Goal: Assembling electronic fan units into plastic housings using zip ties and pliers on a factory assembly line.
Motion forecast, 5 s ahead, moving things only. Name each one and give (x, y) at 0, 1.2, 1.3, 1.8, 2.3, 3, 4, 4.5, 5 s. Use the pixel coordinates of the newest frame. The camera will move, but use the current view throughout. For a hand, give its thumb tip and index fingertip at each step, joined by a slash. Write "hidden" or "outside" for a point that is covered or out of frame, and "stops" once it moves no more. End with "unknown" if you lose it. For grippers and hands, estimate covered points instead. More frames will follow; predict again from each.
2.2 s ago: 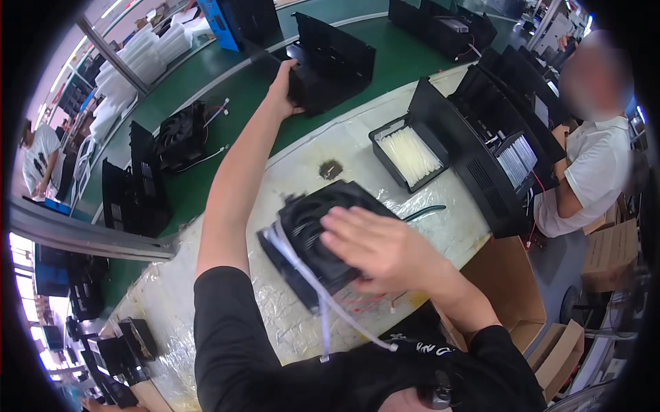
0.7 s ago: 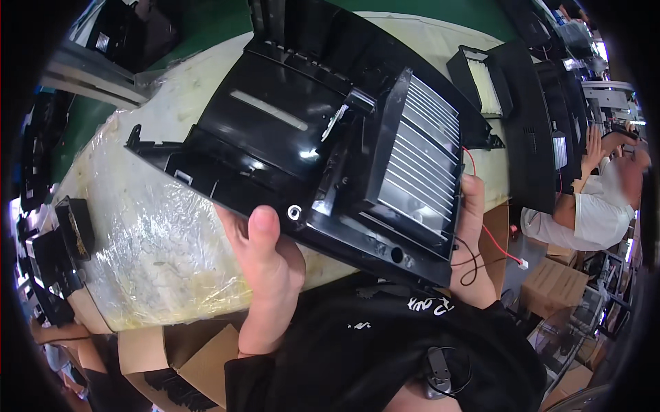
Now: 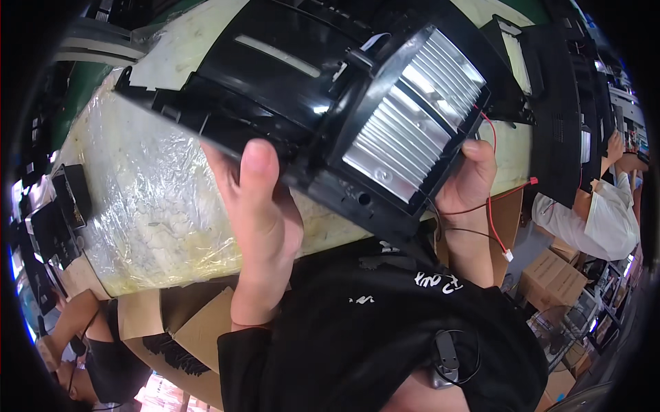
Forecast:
black fan unit with heatsink and wires: (397, 129) outside hidden outside outside hidden hidden hidden hidden
black plastic housing: (284, 72) hidden hidden outside outside hidden hidden hidden hidden
black fan unit with heatsink and wires: hidden hidden hidden hidden hidden hidden (376, 199) (344, 156) (340, 145)

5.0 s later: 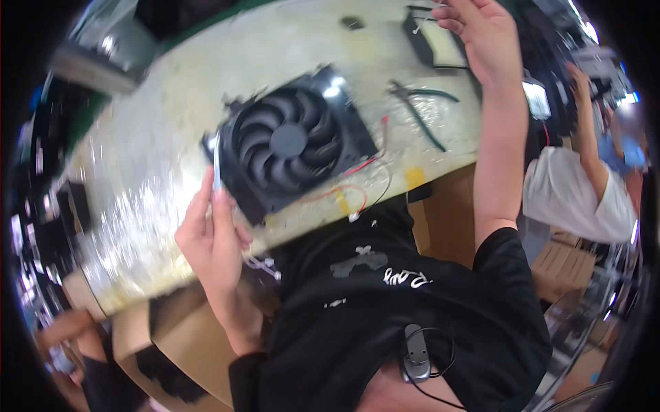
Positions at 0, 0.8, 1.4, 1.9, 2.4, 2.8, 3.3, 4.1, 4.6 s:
black fan unit with heatsink and wires: (289, 140) (236, 170) (235, 176) (256, 169) (257, 168) (259, 166) (246, 179) (261, 163) (266, 159)
white zip tie: (425, 19) (215, 188) (222, 169) (227, 156) (224, 160) (227, 163) (241, 189) (238, 171) (237, 170)
left hand: (219, 195)/(211, 170) (201, 184)/(225, 166) (208, 182)/(234, 152) (228, 201)/(226, 174) (229, 202)/(228, 174) (229, 201)/(227, 174) (246, 209)/(249, 182) (239, 185)/(243, 170) (242, 178)/(229, 163)
right hand: outside (252, 200)/(226, 186) (244, 166)/(227, 157) (207, 119)/(211, 116) (205, 125)/(209, 122) (209, 130)/(213, 126) (226, 162)/(227, 154) (239, 161)/(213, 153) (244, 162)/(217, 157)

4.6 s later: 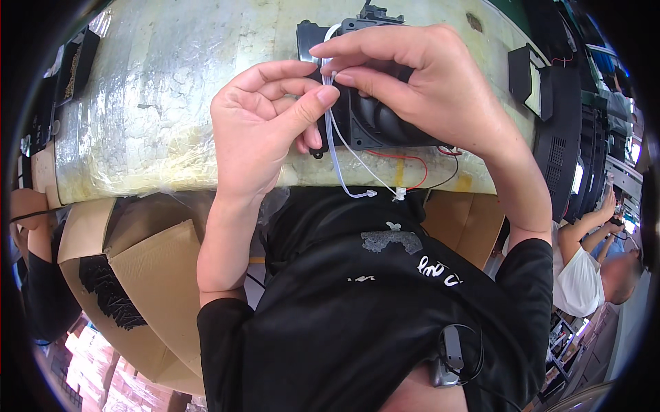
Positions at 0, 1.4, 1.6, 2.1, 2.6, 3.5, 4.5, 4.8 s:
black fan unit with heatsink and wires: (382, 88) (395, 95) (395, 94) (390, 98) (385, 84) (378, 81) stops
white zip tie: (329, 79) (328, 82) (327, 85) (339, 103) (342, 110) (299, 73) (301, 84) (291, 83)
green-handled cutting pliers: (496, 119) (496, 119) (496, 119) (496, 119) (496, 119) (486, 116) (367, 92) (356, 93)
left hand: (330, 92)/(314, 68) (323, 93)/(308, 70) (325, 91)/(305, 75) (331, 102)/(320, 84) (334, 116)/(337, 103) (289, 78)/(293, 74) (294, 83)/(296, 80) (293, 74)/(295, 71)
right hand: (348, 75)/(318, 51) (345, 68)/(341, 67) (346, 71)/(339, 71) (355, 91)/(360, 83) (366, 107)/(369, 97) (483, 129)/(498, 112) (423, 130)/(373, 76) (399, 123)/(386, 91)

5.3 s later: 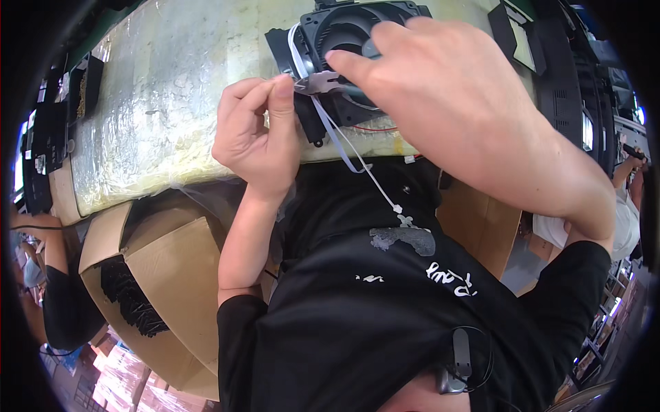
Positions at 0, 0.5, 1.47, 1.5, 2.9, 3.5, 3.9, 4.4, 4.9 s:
black fan unit with heatsink and wires: (356, 60) (356, 60) (379, 42) (382, 37) (469, 116) (461, 76) (434, 72) (429, 76) (353, 36)
black plastic housing: hidden hidden hidden hidden outside outside (349, 9) (356, 8) outside
green-handled cutting pliers: (340, 80) (343, 88) (496, 72) stops
left hand: (293, 84)/(287, 80) (281, 80)/(283, 74) outside outside outside/(297, 2) (330, 26)/(288, 17) (310, 44)/(286, 28) (302, 19)/(284, 22) outside
right hand: (400, 80)/(346, 51) (410, 103)/(364, 71) (414, 68)/(393, 28) (420, 63)/(400, 24) (558, 110)/(511, 65) (543, 100)/(487, 54) (501, 104)/(455, 76) (488, 100)/(445, 81) (468, 162)/(466, 125)

